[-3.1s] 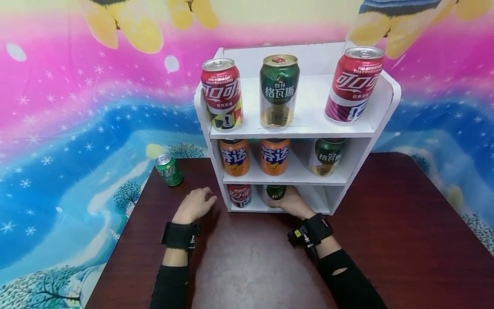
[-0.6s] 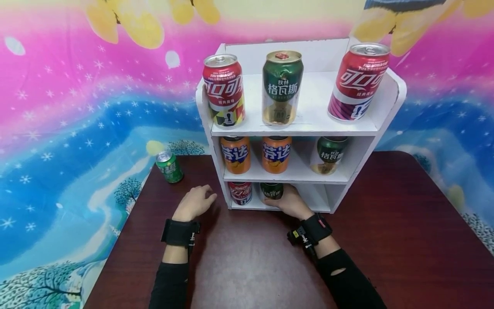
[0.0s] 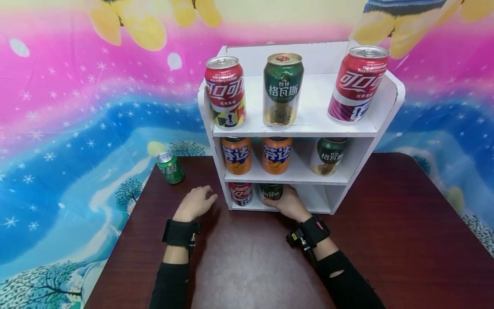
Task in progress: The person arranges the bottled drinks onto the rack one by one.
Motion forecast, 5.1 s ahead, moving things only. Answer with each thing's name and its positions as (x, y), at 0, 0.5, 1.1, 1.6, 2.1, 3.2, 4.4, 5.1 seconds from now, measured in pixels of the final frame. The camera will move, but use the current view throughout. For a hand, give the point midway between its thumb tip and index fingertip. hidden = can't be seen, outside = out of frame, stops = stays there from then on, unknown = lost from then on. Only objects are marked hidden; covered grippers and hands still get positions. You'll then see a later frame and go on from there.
green Sprite can: (171, 168) (171, 168) (171, 168) (171, 168) (170, 168) (168, 167) (185, 178) (196, 185)
left hand: (216, 193) (215, 193) (204, 187) (175, 181) (168, 163) (168, 158) (190, 170) (204, 179)

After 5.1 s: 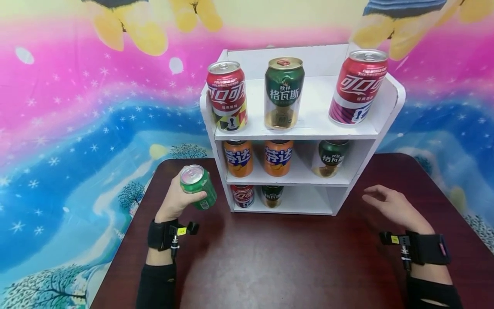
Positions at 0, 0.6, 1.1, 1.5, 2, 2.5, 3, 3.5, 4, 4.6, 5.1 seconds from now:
green Sprite can: (198, 188) (236, 208) (288, 226) (313, 218) (314, 205) (317, 199) (315, 195) stops
left hand: (206, 182) (245, 203) (299, 226) (322, 218) (324, 203) (325, 192) (323, 187) (317, 192) stops

